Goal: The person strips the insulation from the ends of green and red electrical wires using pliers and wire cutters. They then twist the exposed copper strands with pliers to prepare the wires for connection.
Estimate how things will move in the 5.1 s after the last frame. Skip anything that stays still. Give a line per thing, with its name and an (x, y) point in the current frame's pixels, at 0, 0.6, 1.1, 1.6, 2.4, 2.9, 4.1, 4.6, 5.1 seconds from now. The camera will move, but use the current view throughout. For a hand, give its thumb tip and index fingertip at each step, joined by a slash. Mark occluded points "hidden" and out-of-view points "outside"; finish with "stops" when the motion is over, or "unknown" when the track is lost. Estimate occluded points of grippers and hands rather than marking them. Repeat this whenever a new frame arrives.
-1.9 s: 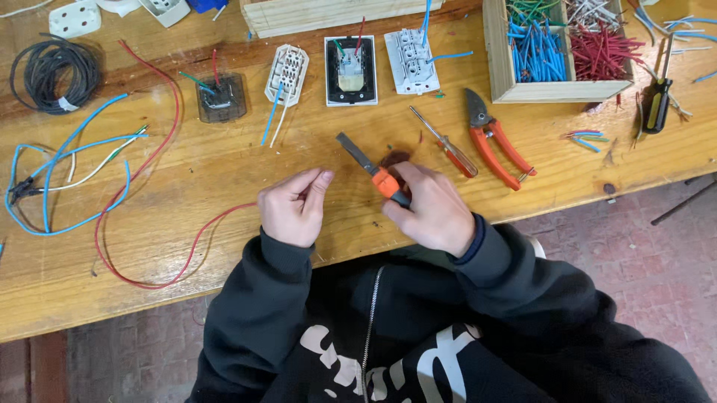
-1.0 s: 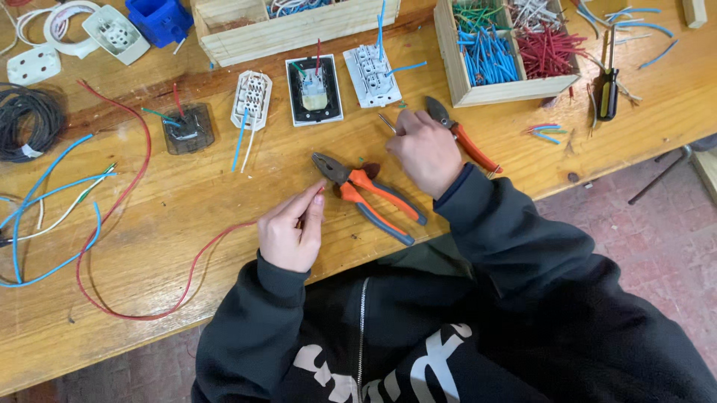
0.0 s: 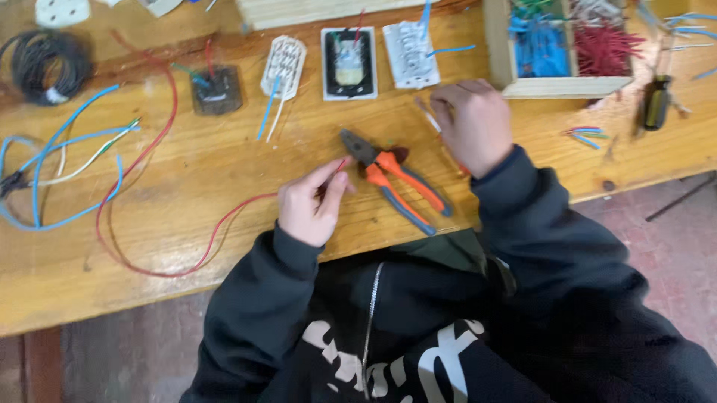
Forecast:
orange-handled cutting shears: (490, 125) (487, 124) (483, 120) (444, 134) (473, 143) (398, 208) (384, 200) (370, 218) (363, 198)
long red wire: (99, 222) (107, 220) (122, 219) (93, 234) (88, 238) (88, 242) (80, 250) (89, 245) (77, 251)
left hand: (342, 172)/(350, 157) (354, 180)/(363, 166) (351, 181)/(358, 176) (347, 179)/(352, 171) (341, 175)/(350, 172) (341, 196)/(358, 196) (353, 219)/(369, 218) (357, 234)/(366, 246) (343, 210)/(344, 197)
right hand: (434, 103)/(433, 103) (485, 128)/(496, 118) (473, 137)/(493, 116) (468, 142)/(434, 123) (484, 145)/(447, 101) (390, 216)/(379, 189) (381, 179)/(367, 177) (369, 220)/(351, 191) (355, 189)/(361, 171)

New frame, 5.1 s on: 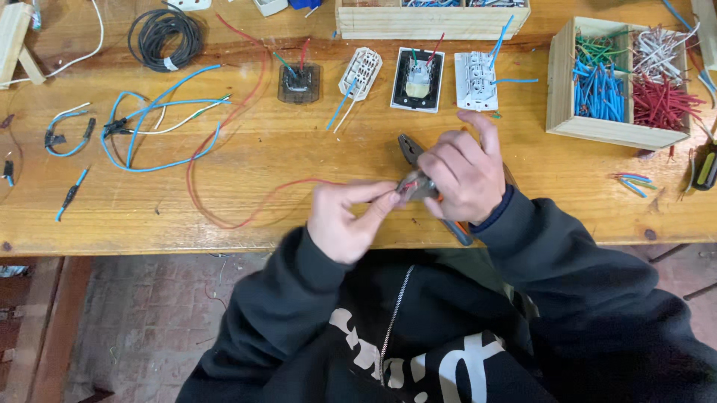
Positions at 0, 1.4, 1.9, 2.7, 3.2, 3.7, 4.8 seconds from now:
orange-handled cutting shears: (423, 186) (427, 198) (432, 201) (421, 192) (424, 206) (423, 196) (427, 203)
long red wire: (188, 177) (194, 177) (195, 180) (183, 188) (180, 192) (182, 199) (185, 199)
left hand: (401, 195)/(404, 184) (406, 194)/(412, 193) (417, 208)/(422, 208) (393, 191)/(404, 183) (402, 213)/(413, 203) (377, 192)/(400, 183) (384, 197)/(401, 190)
right hand: (417, 177)/(423, 164) (422, 182)/(418, 178) (423, 194)/(412, 181) (421, 178)/(418, 175) (419, 192)/(418, 184) (419, 182)/(420, 176) (423, 194)/(418, 181)

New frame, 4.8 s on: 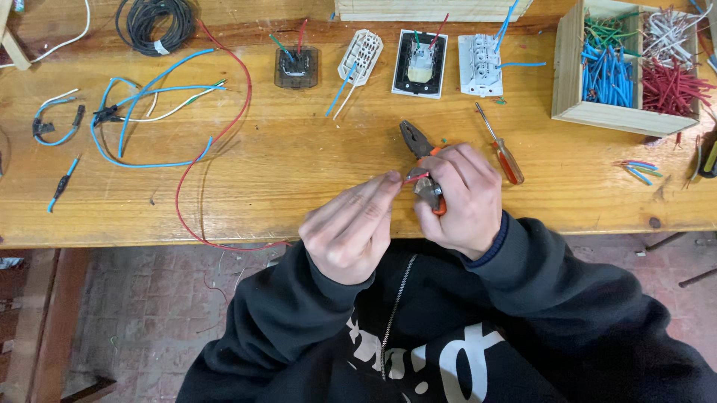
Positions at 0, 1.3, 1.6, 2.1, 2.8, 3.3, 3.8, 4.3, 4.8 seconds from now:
orange and grey combination pliers: (420, 143) (420, 143) (420, 143) (420, 143) (420, 143) (420, 143) (420, 143) (468, 153) (523, 134)
orange-handled cutting shears: (431, 193) (466, 180) (583, 95) (579, 94) (608, 112) (598, 126) (518, 122) stops
long red wire: (178, 190) (191, 184) (196, 181) (206, 173) (235, 159) (260, 144) (254, 148) (233, 160) (227, 164)
small orange-handled screwdriver: (499, 143) (499, 143) (499, 143) (499, 143) (499, 143) (499, 143) (513, 142) (496, 126) (496, 126)
left hand: (387, 187)/(405, 180) (396, 173)/(407, 171) (382, 174)/(392, 169) (438, 204)/(425, 160) (413, 170)/(420, 158) (406, 165)/(396, 187) (406, 163)/(402, 182) (412, 164)/(414, 166) (408, 162)/(415, 162)
right hand: (427, 184)/(422, 170) (430, 191)/(434, 186) (506, 140)/(489, 138) (494, 125)/(479, 128) (486, 138)/(467, 127) (512, 153)/(534, 140) (493, 166)/(504, 154) (442, 195)/(458, 161) (495, 176)/(481, 157)

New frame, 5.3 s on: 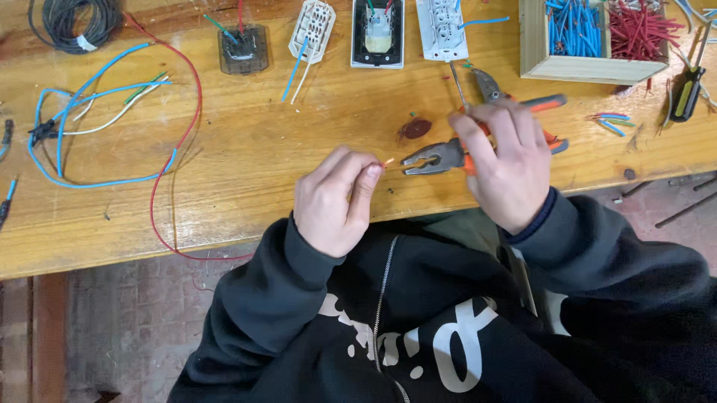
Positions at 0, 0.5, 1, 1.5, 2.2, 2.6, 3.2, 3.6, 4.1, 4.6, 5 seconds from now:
orange and grey combination pliers: (465, 151) (462, 147) (460, 150) (458, 151) (454, 146) (455, 155) (453, 132) (447, 139) (446, 140) (440, 142) (438, 143)
left hand: (374, 164)/(379, 172) (379, 174)/(386, 192) (380, 172)/(387, 192) (381, 176)/(386, 182) (377, 173)/(386, 169) (371, 167)/(380, 165) (369, 171)/(377, 174) (371, 175)/(381, 181) stops
right hand: (486, 136)/(453, 116) (478, 115)/(458, 113) (479, 108)/(455, 119) (480, 110)/(456, 120) (474, 117)/(452, 118) (478, 153)/(448, 146) (476, 108)/(445, 90) (481, 93)/(443, 94) (472, 92)/(441, 95) (460, 96)/(438, 104) (469, 97)/(439, 111)

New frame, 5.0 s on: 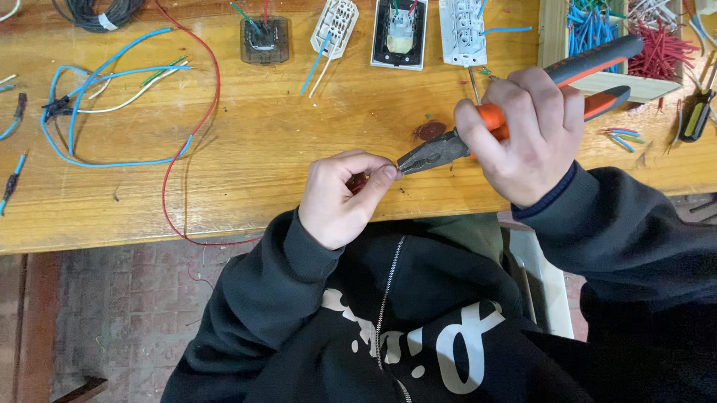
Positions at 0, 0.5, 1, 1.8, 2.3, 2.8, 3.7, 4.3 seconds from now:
orange and grey combination pliers: (464, 141) (463, 141) (476, 152) (464, 129) (461, 132) stops
left hand: (393, 170)/(398, 178) (392, 168)/(393, 172) (398, 167)/(402, 162) (394, 169)/(404, 181) (394, 167)/(401, 179) (383, 155)/(388, 152) (386, 163)/(396, 179) (388, 161)/(396, 168)
right hand: (501, 96)/(468, 108) (498, 96)/(471, 109) (500, 149)/(456, 139) (488, 81)/(460, 77) (493, 87)/(465, 94) (468, 120)/(464, 121) (483, 109)/(457, 95) (490, 106)/(463, 107)

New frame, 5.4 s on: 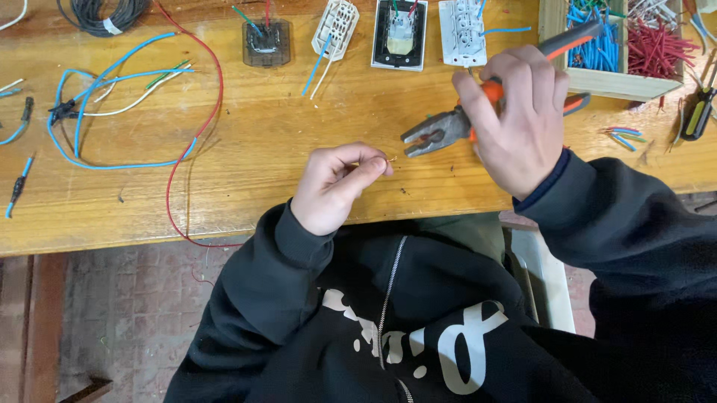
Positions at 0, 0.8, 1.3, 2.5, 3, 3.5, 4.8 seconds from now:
orange and grey combination pliers: (467, 122) (459, 131) (457, 131) (466, 154) (466, 129) (456, 139) (465, 136)
left hand: (383, 161)/(390, 173) (382, 160)/(391, 173) (382, 160)/(390, 173) (390, 158)/(394, 154) (381, 158)/(389, 164) (385, 164)/(396, 172) (385, 161)/(395, 171)
right hand: (495, 90)/(465, 72) (492, 93)/(463, 94) (495, 89)/(459, 93) (482, 161)/(467, 162) (480, 130)/(466, 99) (489, 104)/(464, 103) (496, 105)/(476, 103)

